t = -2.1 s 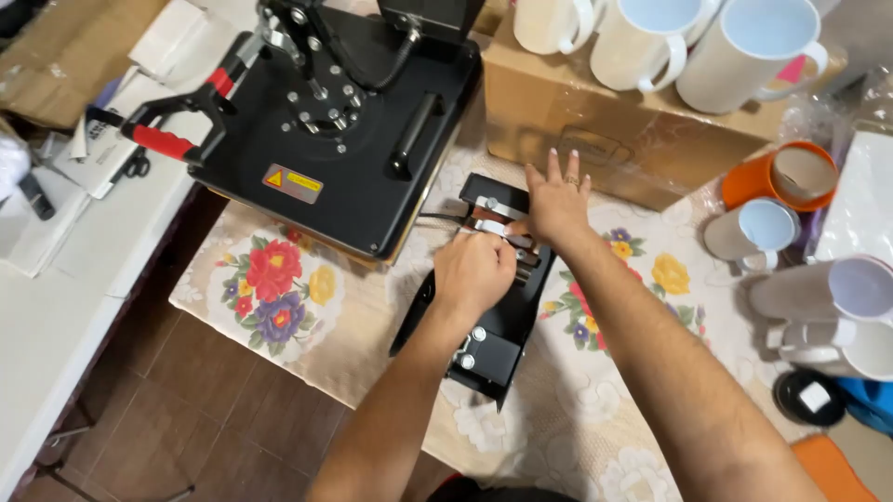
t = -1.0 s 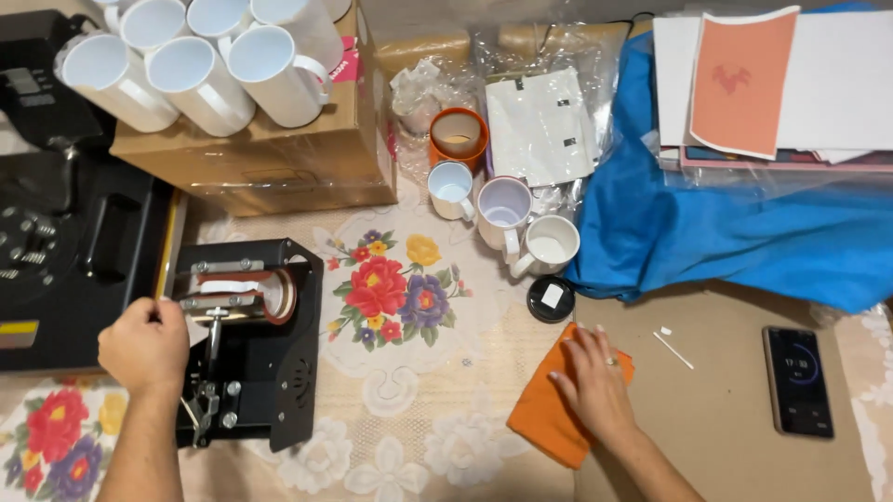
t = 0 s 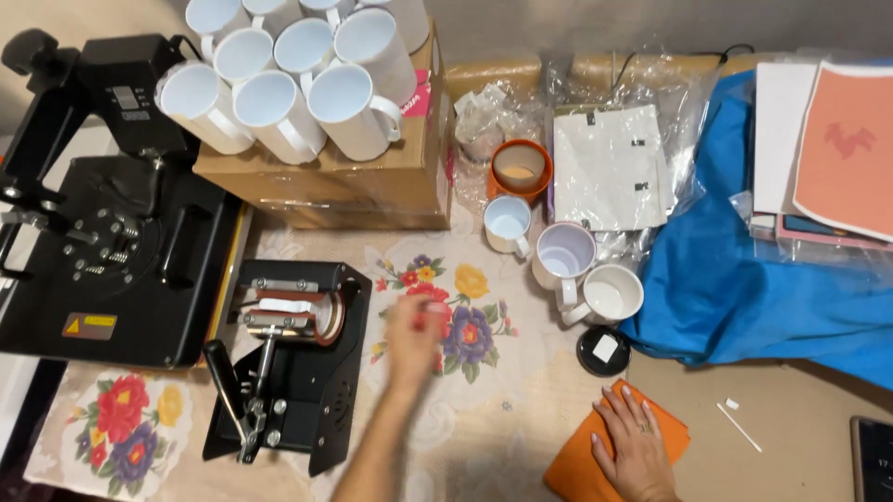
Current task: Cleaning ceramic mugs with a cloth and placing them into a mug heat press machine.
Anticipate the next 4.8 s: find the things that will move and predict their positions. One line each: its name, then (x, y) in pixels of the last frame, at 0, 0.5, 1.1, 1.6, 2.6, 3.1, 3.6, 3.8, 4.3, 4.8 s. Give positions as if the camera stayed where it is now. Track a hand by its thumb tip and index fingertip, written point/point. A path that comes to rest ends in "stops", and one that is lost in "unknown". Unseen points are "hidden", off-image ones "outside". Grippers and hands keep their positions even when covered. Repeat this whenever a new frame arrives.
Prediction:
white mug wrapped in transfer paper: (507, 224) (507, 221) (484, 295) (490, 351) outside outside outside outside outside outside
left hand: (437, 307)/(436, 299) (526, 245)/(522, 246) (484, 332)/(486, 330) (483, 413)/(486, 403) outside outside outside outside outside outside
right hand: (594, 435)/(597, 403) (594, 431)/(596, 402) (594, 436)/(595, 406) (595, 435)/(597, 405) outside/(578, 466) outside outside outside outside outside

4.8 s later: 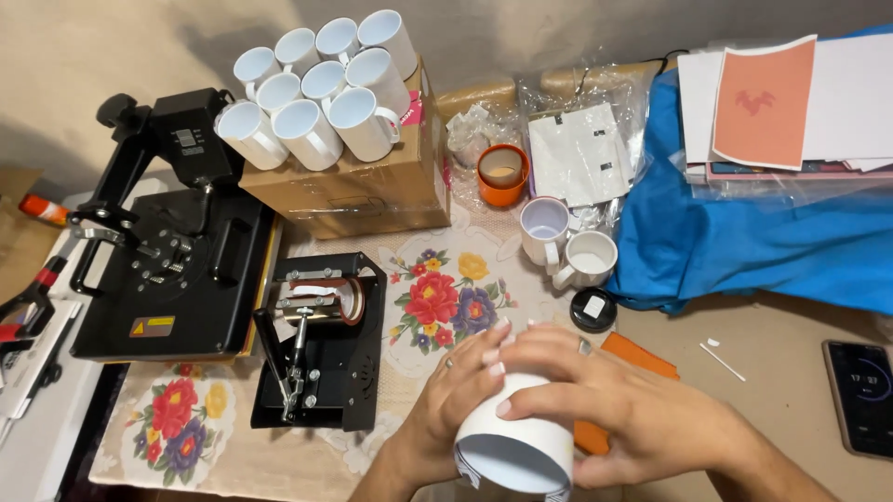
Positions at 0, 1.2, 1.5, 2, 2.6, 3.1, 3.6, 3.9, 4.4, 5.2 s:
white mug wrapped in transfer paper: (515, 432) (416, 359) (393, 368) (402, 357) (404, 343) (408, 308) (418, 289) (445, 311) (448, 305) (401, 308)
orange cloth: (631, 365) (612, 402) (610, 400) (611, 399) (603, 398) (583, 386) (466, 381) (447, 414) (501, 375) (564, 403)
left hand: (517, 431)/(500, 378) (443, 413)/(403, 356) (421, 389)/(378, 366) (434, 382)/(384, 356) (434, 373)/(383, 343) (411, 335)/(391, 317) (423, 317)/(402, 302) (451, 332)/(445, 326) (457, 327)/(454, 321) (421, 331)/(372, 312)
right hand: (550, 464)/(501, 415) (645, 370)/(667, 356) (642, 363)/(654, 354) (660, 364)/(671, 373) (640, 355)/(638, 370) (692, 417)/(714, 413) (515, 375)/(505, 366) (450, 422)/(468, 372) (489, 382)/(457, 354) (609, 427)/(590, 403)

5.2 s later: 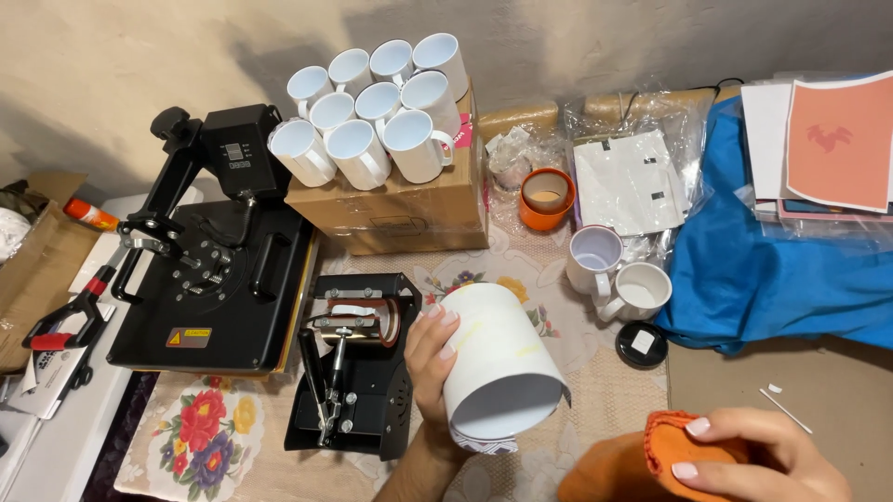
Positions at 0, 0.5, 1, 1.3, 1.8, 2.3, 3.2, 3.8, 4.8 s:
white mug wrapped in transfer paper: (498, 363) (502, 366) (505, 360) (507, 357) (511, 379) (511, 391) stops
orange cloth: (649, 464) (586, 425) (520, 384) (607, 391) (643, 382) (613, 361) (554, 405) (548, 393) (575, 400)
left hand: (498, 378)/(449, 357) (530, 405)/(470, 342) (538, 380)/(560, 356) (520, 403)/(490, 342) (528, 411)/(501, 356) (481, 405)/(443, 346) (569, 366)/(568, 360) (540, 349)/(531, 371) (507, 377)/(514, 350)

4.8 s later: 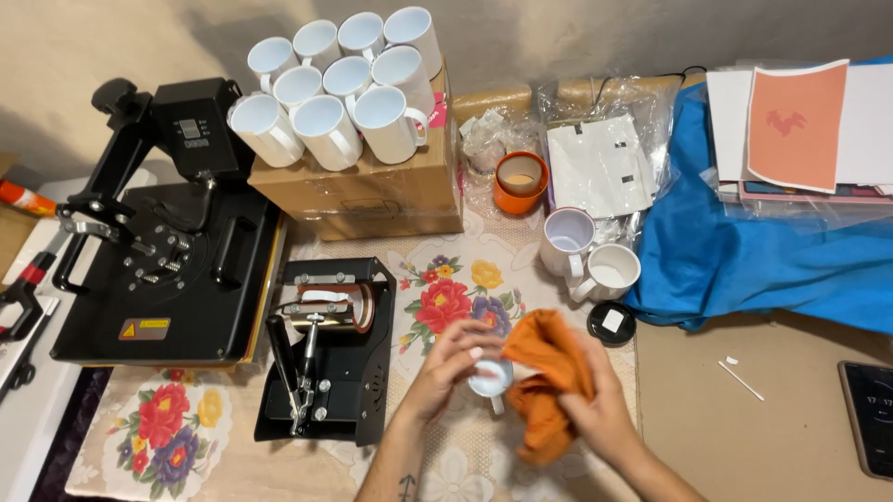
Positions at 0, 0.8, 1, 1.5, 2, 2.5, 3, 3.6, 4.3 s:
white mug wrapped in transfer paper: (488, 378) (497, 380) (514, 391) (509, 398) (512, 387) (495, 366) (491, 363) (514, 412) (527, 405)
orange cloth: (548, 381) (556, 418) (562, 419) (606, 409) (559, 477) (580, 450) (660, 390) (571, 414) (607, 487)
left hand: (483, 360)/(489, 334) (511, 412)/(496, 354) (519, 421)/(509, 359) (518, 439)/(527, 369) (516, 413)/(533, 375) (509, 382)/(501, 367) (518, 391)/(466, 332) (510, 461)/(536, 381) (526, 445)/(544, 372)
right hand: (559, 389)/(557, 337) (543, 402)/(527, 370) (531, 414)/(519, 394) (539, 422)/(524, 413) (526, 416)/(520, 412) (560, 416)/(539, 381) (677, 376)/(635, 344) (565, 440)/(526, 438) (543, 427)/(528, 424)

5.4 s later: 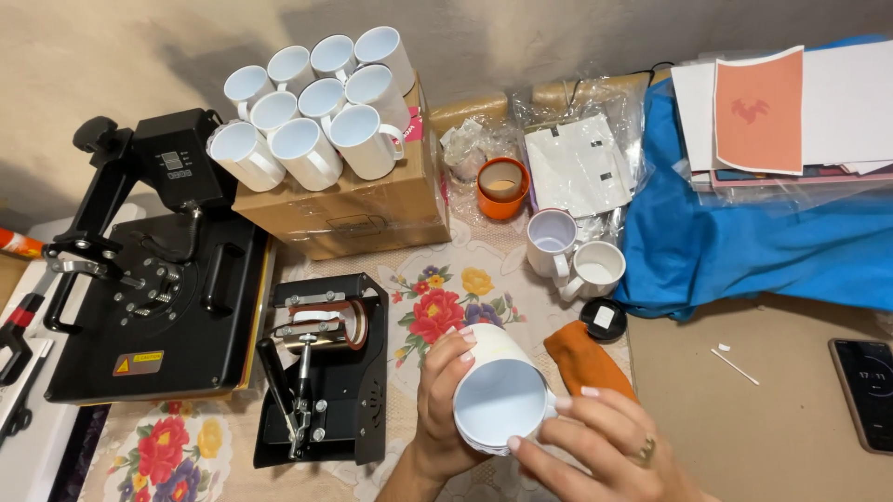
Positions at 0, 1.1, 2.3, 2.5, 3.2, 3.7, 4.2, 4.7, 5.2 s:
white mug wrapped in transfer paper: (497, 390) (493, 383) (509, 375) (507, 375) (511, 393) (502, 405) (494, 406) (486, 414) (487, 413)
orange cloth: (586, 363) (586, 363) (586, 363) (586, 363) (586, 363) (568, 359) (596, 389) (549, 461) (517, 450)
left hand: (520, 423)/(466, 362) (521, 405)/(458, 349) (470, 345)/(522, 346) (466, 343)/(533, 351) (468, 383)/(512, 360) (467, 401)/(516, 361) (451, 386)/(515, 363) (450, 391)/(516, 383) (455, 391)/(512, 373)
right hand: (527, 462)/(520, 447) (503, 442)/(512, 432) (550, 378)/(545, 362) (544, 400)/(540, 358) (572, 359)/(572, 344) (570, 390)/(584, 343) (608, 363)/(615, 321) (562, 485)/(534, 470) (565, 435)/(517, 419)

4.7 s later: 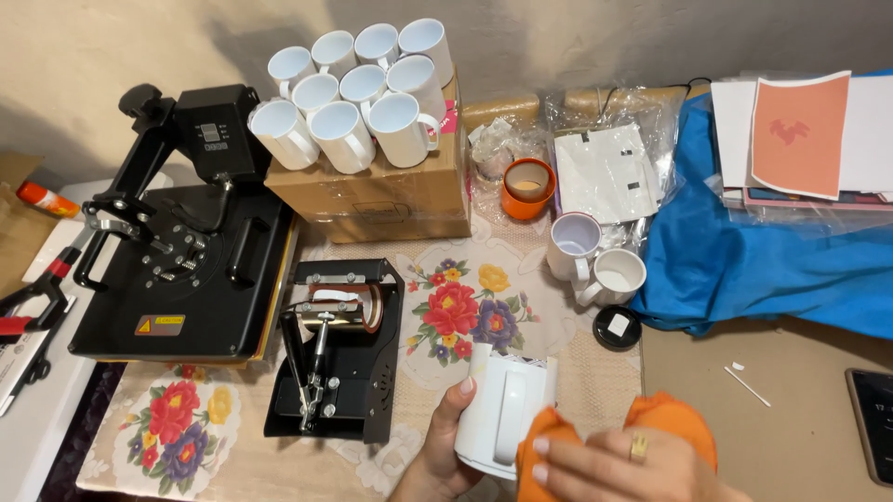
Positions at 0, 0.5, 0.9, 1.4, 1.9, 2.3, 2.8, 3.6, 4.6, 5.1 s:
white mug wrapped in transfer paper: (505, 410) (505, 410) (469, 358) (454, 367) (471, 376) (458, 371) (479, 415) (460, 356) (468, 355) (478, 350)
orange cloth: (614, 443) (615, 424) (579, 428) (534, 418) (636, 375) (667, 448) (637, 435) (656, 407) (608, 427) (592, 450)
left hand: (473, 384)/(536, 383) (478, 384)/(532, 373) (482, 379)/(454, 322) (489, 399)/(448, 338) (469, 414)/(452, 340) (458, 402)/(442, 337) (518, 429)/(422, 387) (477, 372)/(440, 320) (430, 365)/(472, 320) (456, 357)/(474, 320)
right hand: (583, 484)/(555, 468) (592, 435)/(544, 415) (582, 418)/(570, 377) (533, 427)/(503, 379) (619, 391)/(601, 347) (601, 434)/(561, 405) (563, 411)/(548, 380) (608, 403)/(591, 356) (582, 403)/(573, 357) (539, 441)/(513, 416)

